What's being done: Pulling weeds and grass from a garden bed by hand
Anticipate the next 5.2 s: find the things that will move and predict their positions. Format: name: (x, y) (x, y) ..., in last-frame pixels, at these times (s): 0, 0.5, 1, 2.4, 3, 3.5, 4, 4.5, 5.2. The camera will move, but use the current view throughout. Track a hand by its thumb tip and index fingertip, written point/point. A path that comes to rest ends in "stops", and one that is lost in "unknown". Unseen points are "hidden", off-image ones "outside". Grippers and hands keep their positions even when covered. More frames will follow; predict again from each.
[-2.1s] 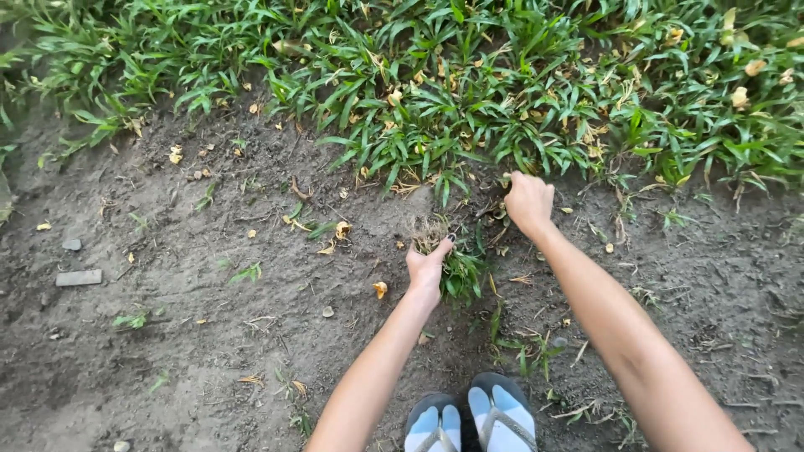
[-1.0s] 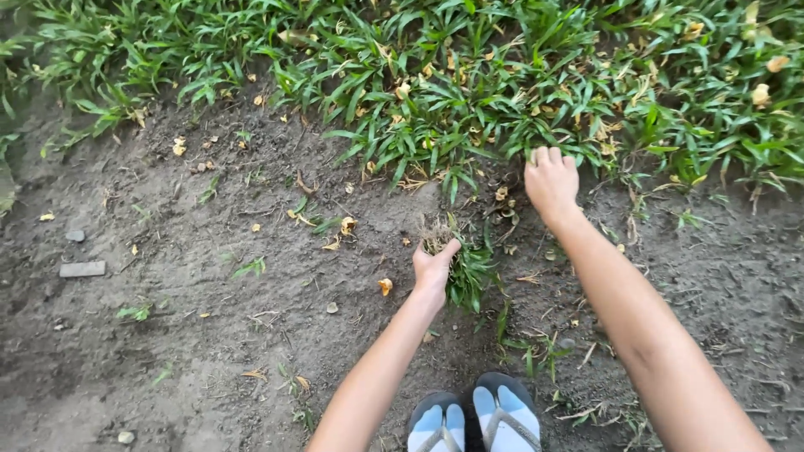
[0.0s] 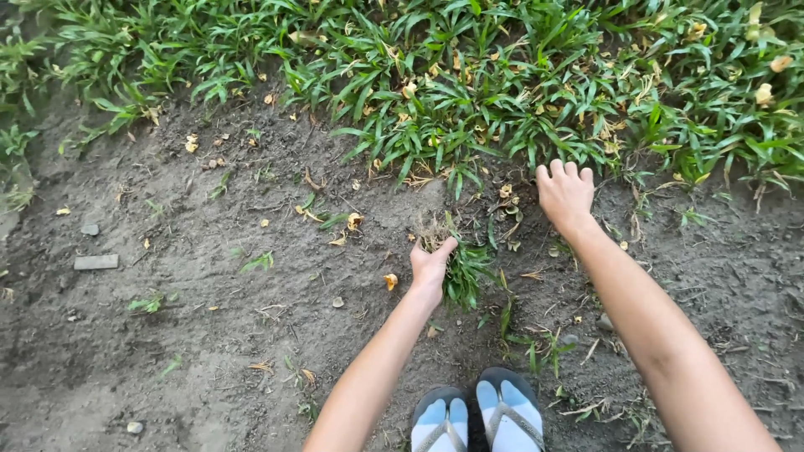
bunch of green weeds with roots: (457, 261) (454, 260) (447, 255) (442, 254) (406, 251) (416, 255) (445, 253) (423, 235) (432, 246)
left hand: (450, 247)/(435, 242) (447, 249)/(429, 243) (451, 229)/(427, 228) (447, 223)/(424, 225) (399, 233)/(377, 238) (410, 240)/(386, 243) (443, 226)/(419, 226) (414, 213)/(393, 217) (425, 230)/(407, 235)
right hand: (540, 176)/(546, 178) (475, 230)/(471, 234) (455, 245)/(445, 237) (447, 237)/(445, 240) (435, 167)/(430, 163) (451, 177)/(451, 182) (463, 226)/(448, 221) (448, 190)/(430, 173) (461, 169)/(457, 169)

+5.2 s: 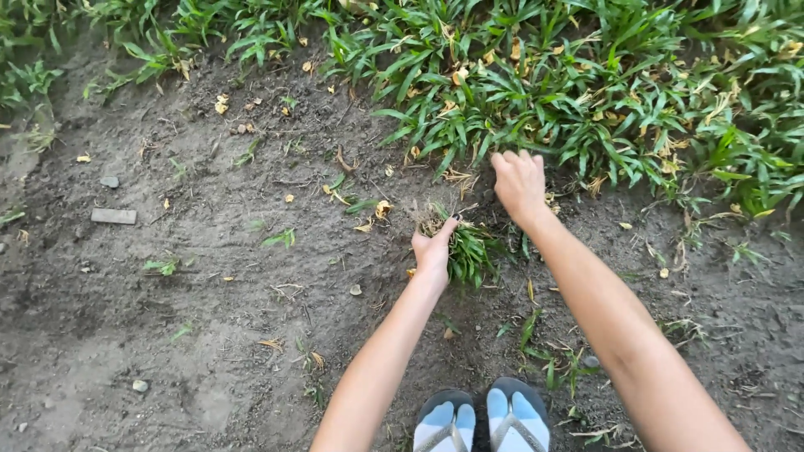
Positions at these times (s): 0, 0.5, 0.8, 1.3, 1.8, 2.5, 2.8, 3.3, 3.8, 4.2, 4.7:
bunch of green weeds with roots: (461, 245) (469, 241) (463, 243) (453, 246) (454, 250) (456, 273) (458, 274) (489, 297) (493, 302) (494, 303) (506, 297)
left hand: (456, 228)/(435, 229) (464, 218)/(440, 221) (466, 220)/(440, 215) (443, 231)/(422, 228) (448, 238)/(425, 233) (458, 261)/(432, 246) (458, 262)/(433, 249) (501, 282)/(483, 261) (493, 286)/(477, 270) (496, 288)/(479, 270) (513, 279)/(491, 262)
right hand: (502, 167)/(498, 166) (483, 221)/(476, 219) (494, 227)/(466, 221) (513, 150)/(512, 151) (521, 201)/(518, 207) (523, 250)/(538, 246) (503, 268)/(503, 268) (551, 288)/(547, 285) (608, 284)/(593, 274) (618, 277)/(616, 278) (531, 282)/(534, 276)

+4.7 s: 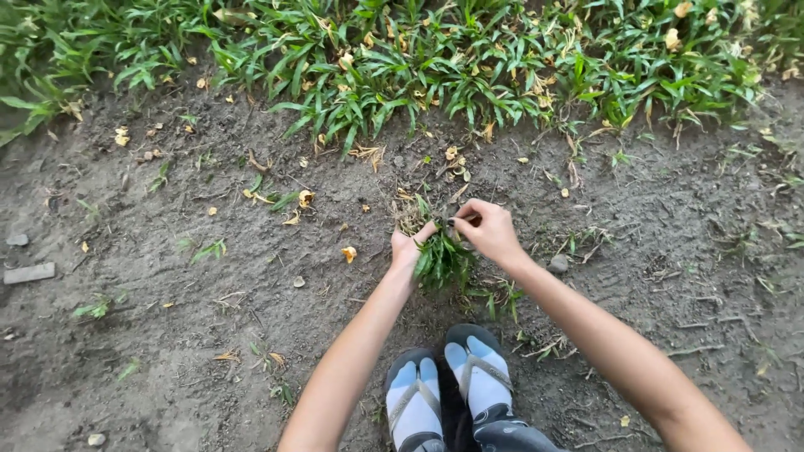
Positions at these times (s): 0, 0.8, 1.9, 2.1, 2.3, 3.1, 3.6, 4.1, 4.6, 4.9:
bunch of green weeds with roots: (437, 249) (386, 234) (354, 214) (354, 215) (357, 220) (396, 213) (377, 203) (383, 215) (389, 210) (392, 208)
left hand: (437, 229)/(417, 221) (377, 223)/(359, 223) (347, 191)/(330, 198) (345, 204)/(330, 210) (346, 209)/(332, 215) (388, 190)/(368, 196) (369, 186)/(350, 190) (370, 201)/(354, 204) (380, 190)/(361, 194) (387, 178)/(363, 185)
right hand: (452, 227)/(454, 221) (424, 158)/(426, 158) (360, 145)/(353, 144) (363, 107)/(359, 101) (375, 111)/(378, 111) (402, 193)/(398, 195) (395, 144)/(371, 131) (397, 104)/(398, 99) (414, 153)/(416, 158) (400, 193)/(397, 192)

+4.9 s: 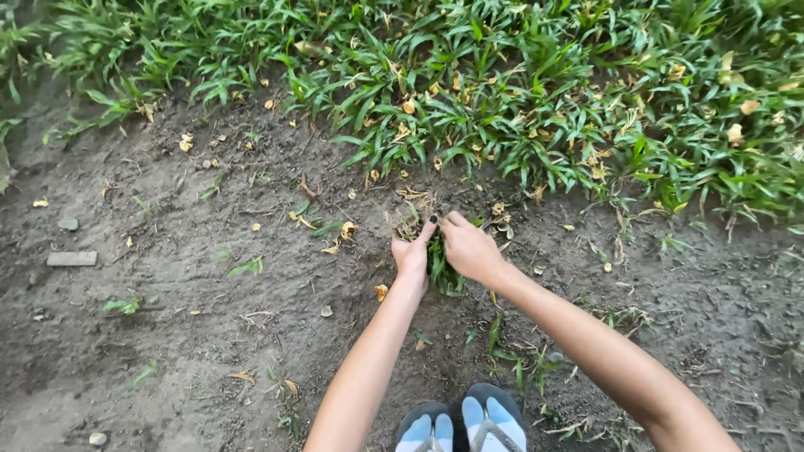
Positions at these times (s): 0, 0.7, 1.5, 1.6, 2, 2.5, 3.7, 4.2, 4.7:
bunch of green weeds with roots: (435, 251) (430, 253) (423, 257) (421, 256) (425, 253) (449, 251) (416, 250) (431, 248) (429, 248)
left hand: (436, 222)/(409, 223) (420, 236)/(397, 233) (412, 243)/(390, 241) (411, 243)/(389, 241) (416, 239)/(393, 234) (451, 226)/(427, 224) (409, 233)/(391, 231) (425, 229)/(401, 225) (426, 228)/(400, 226)
right hand: (445, 238)/(441, 236) (466, 165)/(453, 142) (482, 160)/(479, 169) (484, 163)/(479, 171) (485, 179)/(478, 182) (458, 227)/(458, 221) (441, 150)/(441, 154) (455, 209)/(451, 211) (439, 222)/(438, 228)

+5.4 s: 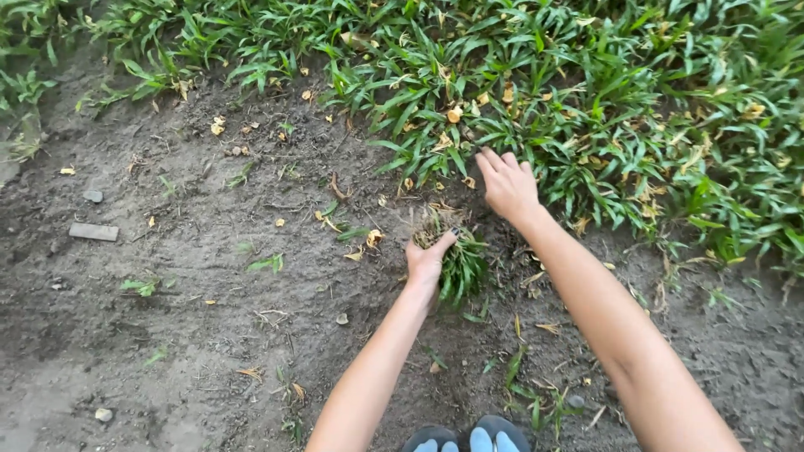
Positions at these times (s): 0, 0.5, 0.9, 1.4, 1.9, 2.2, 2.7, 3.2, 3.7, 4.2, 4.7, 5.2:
bunch of green weeds with roots: (455, 255) (450, 254) (438, 262) (456, 258) (461, 271) (434, 263) (414, 267) (414, 272) (415, 272) (414, 271) (451, 270) (456, 289)
left hand: (447, 242)/(428, 239) (441, 242)/(422, 238) (427, 250)/(408, 246) (457, 237)/(428, 235) (469, 243)/(447, 235) (423, 252)/(408, 248) (402, 246)/(390, 245) (401, 254)/(387, 252) (404, 256)/(389, 253) (407, 251)/(392, 249) (443, 253)/(417, 247) (466, 254)/(440, 242)
right hand: (492, 175)/(478, 155) (514, 142)/(513, 144) (523, 153)/(521, 155) (499, 198)/(488, 202) (465, 253)/(461, 239) (466, 211)/(448, 203) (441, 158)/(430, 141) (455, 165)/(457, 169) (453, 169)/(446, 170) (453, 173)/(446, 175) (492, 234)/(485, 243) (476, 286)/(461, 271)

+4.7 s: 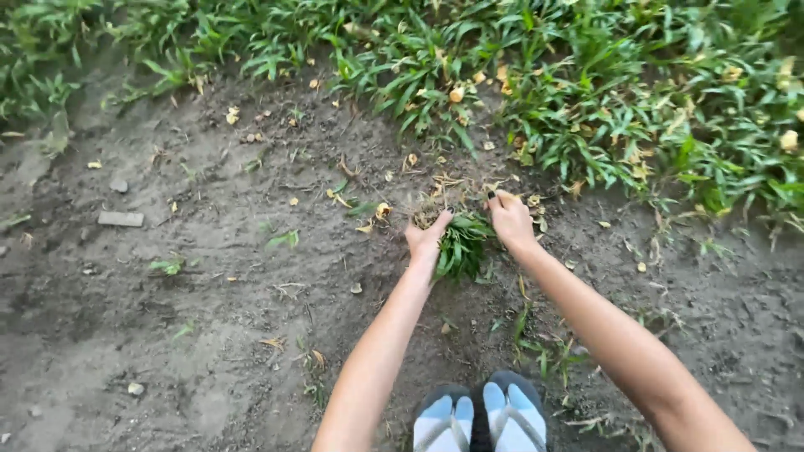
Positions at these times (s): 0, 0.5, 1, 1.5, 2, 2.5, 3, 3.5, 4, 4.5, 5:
bunch of green weeds with roots: (455, 239) (461, 253) (450, 225) (435, 232) (442, 235) (441, 241) (421, 244) (426, 241) (430, 240) (466, 240) (454, 236)
left hand: (446, 222)/(422, 220) (469, 218)/(443, 212) (435, 209)/(415, 208) (420, 217)/(403, 218) (432, 214)/(413, 214) (436, 221)/(417, 220) (410, 224)/(396, 229) (413, 220)/(399, 224) (421, 218)/(404, 223) (463, 212)/(441, 216) (442, 213)/(422, 216)
right hand: (491, 198)/(486, 209) (479, 247)/(464, 235) (487, 147)/(478, 128) (512, 110)/(514, 114) (475, 167)/(474, 163) (445, 211)/(445, 216) (436, 226)/(418, 221) (437, 142)/(437, 139) (445, 182)/(443, 182) (480, 224)/(463, 212) (460, 169)/(441, 152)

